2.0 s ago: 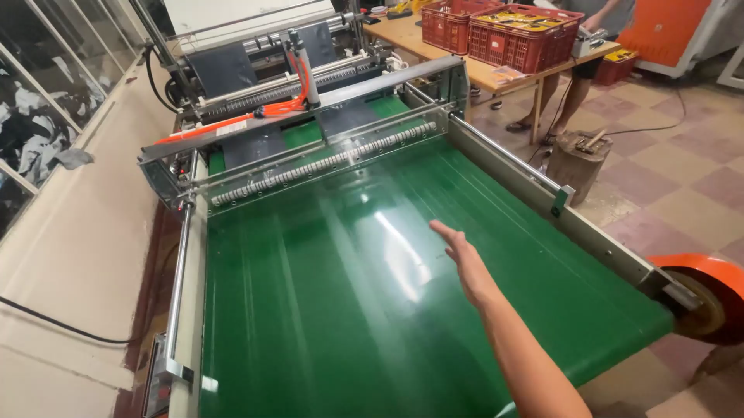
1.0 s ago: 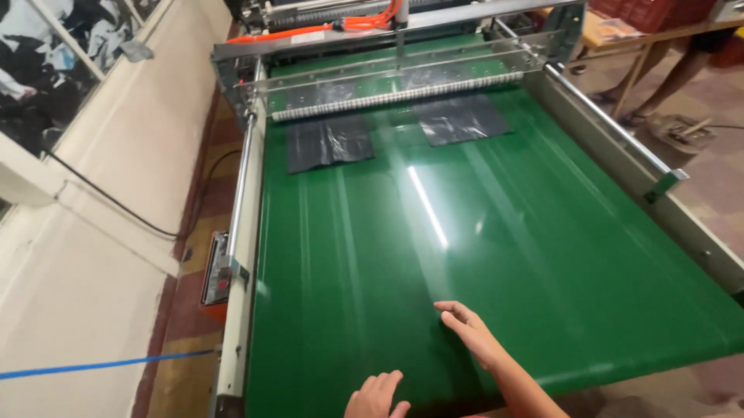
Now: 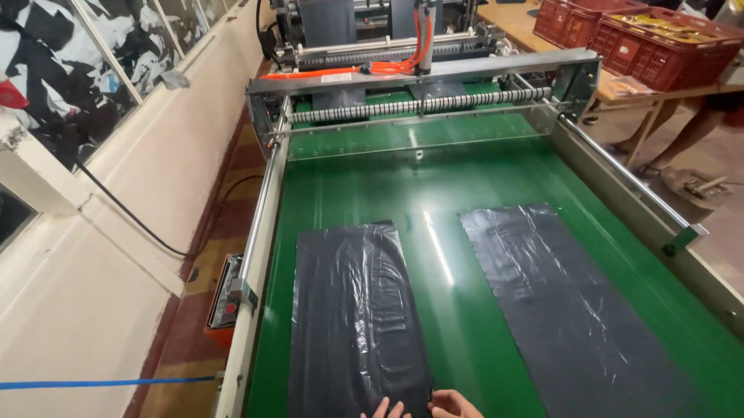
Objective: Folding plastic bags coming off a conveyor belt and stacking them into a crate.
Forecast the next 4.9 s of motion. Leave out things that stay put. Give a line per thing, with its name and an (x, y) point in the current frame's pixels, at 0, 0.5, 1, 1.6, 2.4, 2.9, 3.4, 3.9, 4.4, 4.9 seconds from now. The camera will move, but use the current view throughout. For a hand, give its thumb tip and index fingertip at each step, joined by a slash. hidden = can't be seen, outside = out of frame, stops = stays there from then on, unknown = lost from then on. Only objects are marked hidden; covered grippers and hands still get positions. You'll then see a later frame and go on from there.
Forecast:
black plastic bag: (358, 325) (354, 340) (361, 336) (348, 325) (349, 319) (348, 320) (347, 313) (360, 328) (375, 327) (374, 323)
left hand: (409, 409)/(412, 407) outside outside outside/(415, 410) outside outside outside outside (327, 294)/(317, 301) (321, 294)/(310, 296)
right hand: (431, 405)/(431, 395) (436, 408)/(432, 406) outside/(446, 397) (433, 406)/(406, 395) (446, 398)/(438, 374) outside/(446, 377) (413, 388)/(402, 397) outside (418, 285)/(422, 286) (416, 281)/(426, 278)

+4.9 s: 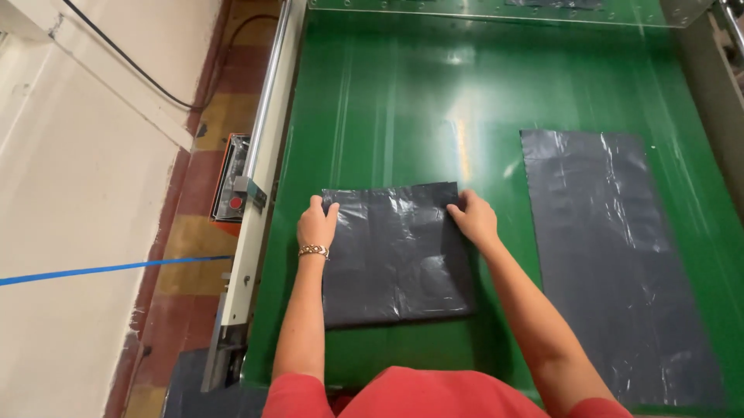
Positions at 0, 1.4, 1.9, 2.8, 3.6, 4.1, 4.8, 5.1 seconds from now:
black plastic bag: (395, 253) (396, 301) (397, 299) (431, 312) (419, 322) stops
black plastic bag: (616, 265) (616, 265) (616, 265) (616, 265) (609, 269) (640, 270) (564, 294) (568, 302)
left hand: (338, 204)/(325, 204) (327, 277)/(309, 256) (372, 307)/(350, 264) (385, 297)/(380, 285) outside/(607, 384) (585, 383)/(577, 379) (532, 230)/(518, 228) (530, 238)/(518, 238)
right hand: (448, 207)/(459, 205) (447, 342)/(448, 333) (430, 306)/(445, 267) (439, 337)/(435, 336) (686, 366)/(699, 378) outside/(740, 368) (645, 261)/(649, 258) (643, 267)/(649, 258)

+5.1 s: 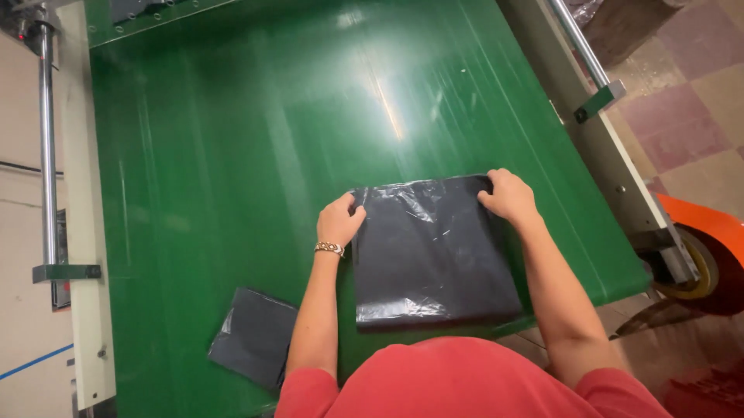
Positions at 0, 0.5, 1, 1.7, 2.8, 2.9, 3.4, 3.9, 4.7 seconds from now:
black plastic bag: (432, 251) (431, 250) (426, 270) (429, 276) (433, 280) (423, 288) (443, 277) (459, 277) (269, 321)
left hand: (362, 209)/(354, 212) (415, 240)/(403, 237) (315, 235)/(368, 233) (360, 271)/(346, 249) (392, 322)/(395, 315) (398, 346)/(392, 336) (409, 252)/(414, 265) (437, 269)/(423, 256) (244, 310)/(234, 302)
right hand: (481, 196)/(488, 183) (461, 196)/(471, 183) (480, 273)/(473, 266) (496, 305)/(487, 303) (405, 340)/(396, 307) (401, 356)/(393, 328) (464, 300)/(460, 300) (476, 292)/(485, 285) (290, 316)/(296, 288)

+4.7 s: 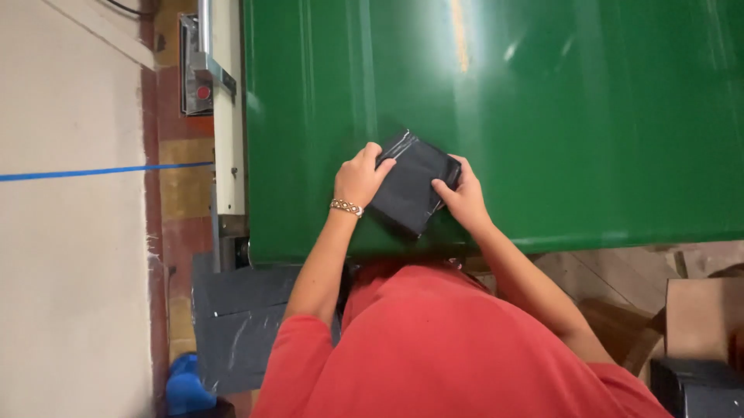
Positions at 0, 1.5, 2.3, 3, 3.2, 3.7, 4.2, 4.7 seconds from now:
black plastic bag: (409, 193) outside hidden hidden hidden hidden hidden hidden
black plastic bag: (413, 181) (643, 389) (626, 373) (608, 369) (612, 373) (643, 385) stops
black plastic bag: hidden hidden hidden hidden hidden (421, 160) (357, 144) (330, 90)
left hand: (393, 163)/(379, 154) outside/(735, 399) outside outside outside (577, 331)/(592, 315) (360, 260)/(350, 225) (295, 189)/(297, 177)
right hand: (435, 181)/(448, 155) outside outside outside outside outside (432, 260)/(427, 223) (401, 158)/(403, 151)

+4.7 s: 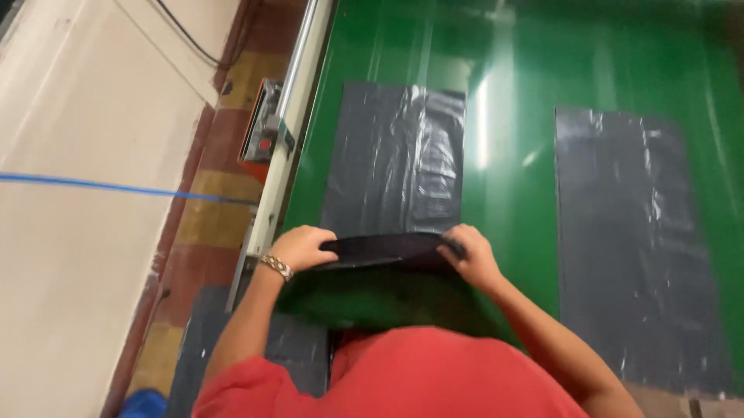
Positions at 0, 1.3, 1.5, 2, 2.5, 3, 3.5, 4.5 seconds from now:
black plastic bag: (395, 180) (396, 151) (393, 162) (392, 167) (404, 209) (414, 227) (409, 223) (406, 227)
black plastic bag: (637, 250) (637, 250) (637, 250) (637, 250) (637, 250) (637, 250) (637, 250) (636, 276)
left hand: (334, 255)/(338, 243) (331, 99)/(368, 127) (309, 130)/(338, 140) (345, 190)/(348, 186) (391, 273)/(393, 271) (384, 222)/(382, 224) (383, 218)/(372, 213) (620, 374)/(644, 382)
right hand: (440, 248)/(443, 242) (452, 140)/(447, 132) (447, 191)/(441, 188) (441, 195)/(435, 194) (391, 268)/(378, 257) (431, 245)/(425, 245) (487, 305)/(474, 310) outside

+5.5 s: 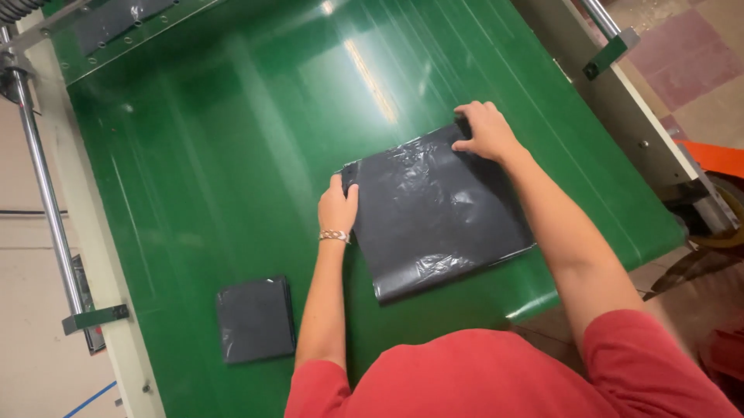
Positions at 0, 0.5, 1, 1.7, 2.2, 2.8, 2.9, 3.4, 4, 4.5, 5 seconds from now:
black plastic bag: (255, 319) (255, 319) (255, 319) (255, 319) (255, 319) (255, 319) (255, 319) (255, 319) (259, 315) (262, 323) outside
black plastic bag: (436, 211) (425, 200) (437, 230) (447, 232) (467, 238) (478, 232) (482, 235) (348, 271) (282, 277) (284, 288) (418, 361)
left hand: (355, 186)/(343, 178) (395, 210)/(402, 204) (358, 237)/(370, 236) (405, 293)/(402, 292) (423, 222)/(429, 237) (448, 226)/(429, 224) (447, 231)/(438, 228) (278, 344)/(272, 335) (221, 315)/(215, 319) (240, 310)/(224, 309) outside
right hand: (456, 148)/(457, 111) (452, 146)/(451, 120) (505, 247)/(499, 244) (437, 296)/(420, 277) (483, 283)/(483, 293) (505, 265)/(499, 256) (508, 279)/(508, 264) (352, 298)/(355, 276) (270, 303)/(276, 289) (276, 315)/(274, 283) outside/(471, 411)

